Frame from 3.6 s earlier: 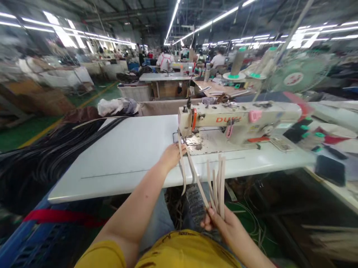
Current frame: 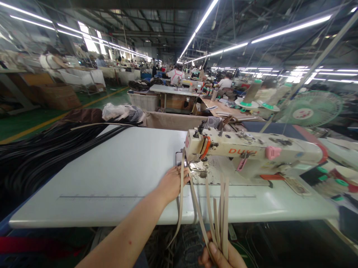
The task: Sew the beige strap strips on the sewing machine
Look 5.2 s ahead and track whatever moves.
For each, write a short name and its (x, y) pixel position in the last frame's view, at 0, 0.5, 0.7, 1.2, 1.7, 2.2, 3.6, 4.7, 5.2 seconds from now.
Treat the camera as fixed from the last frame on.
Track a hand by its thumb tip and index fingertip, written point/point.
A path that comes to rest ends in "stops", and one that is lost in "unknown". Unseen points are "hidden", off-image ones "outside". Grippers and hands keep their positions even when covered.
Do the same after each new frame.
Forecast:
bunch of beige strap strips: hidden hidden hidden (228, 216) (222, 220) (221, 218) (209, 208) (210, 210) (212, 218)
beige strap strip: (198, 211) (198, 210) (198, 209) (196, 213) (195, 206) (193, 193) hidden hidden hidden
beige strap strip: hidden hidden hidden hidden hidden (209, 211) (197, 203) (196, 202) (197, 207)

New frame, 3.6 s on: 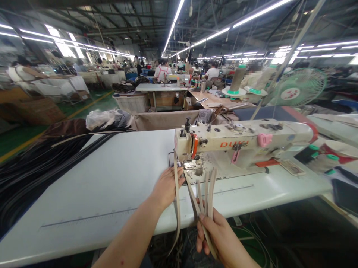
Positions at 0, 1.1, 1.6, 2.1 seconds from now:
bunch of beige strap strips: (208, 207) (208, 209) (210, 219) (211, 219)
right hand: (199, 210)/(196, 201) (199, 214)/(195, 217) (201, 225)/(197, 227) (202, 226)/(198, 228)

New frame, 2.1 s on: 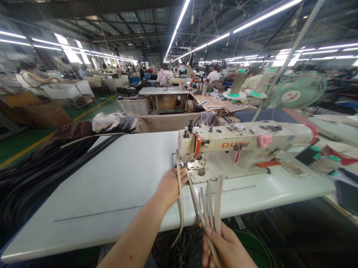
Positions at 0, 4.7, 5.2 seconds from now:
beige strap strip: (198, 206) (191, 183) (191, 184)

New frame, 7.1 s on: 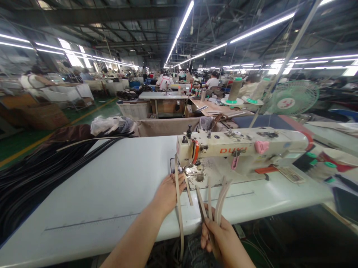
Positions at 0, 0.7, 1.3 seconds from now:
bunch of beige strap strips: (213, 216) (204, 202) (199, 195)
right hand: (203, 215)/(201, 205) (194, 202)/(196, 191) (189, 194)/(190, 185)

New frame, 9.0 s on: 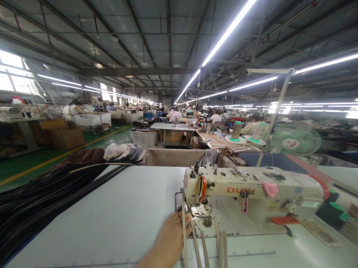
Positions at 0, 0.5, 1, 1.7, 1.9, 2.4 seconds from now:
beige strap strip: (197, 248) (198, 258) (196, 245) hidden hidden hidden

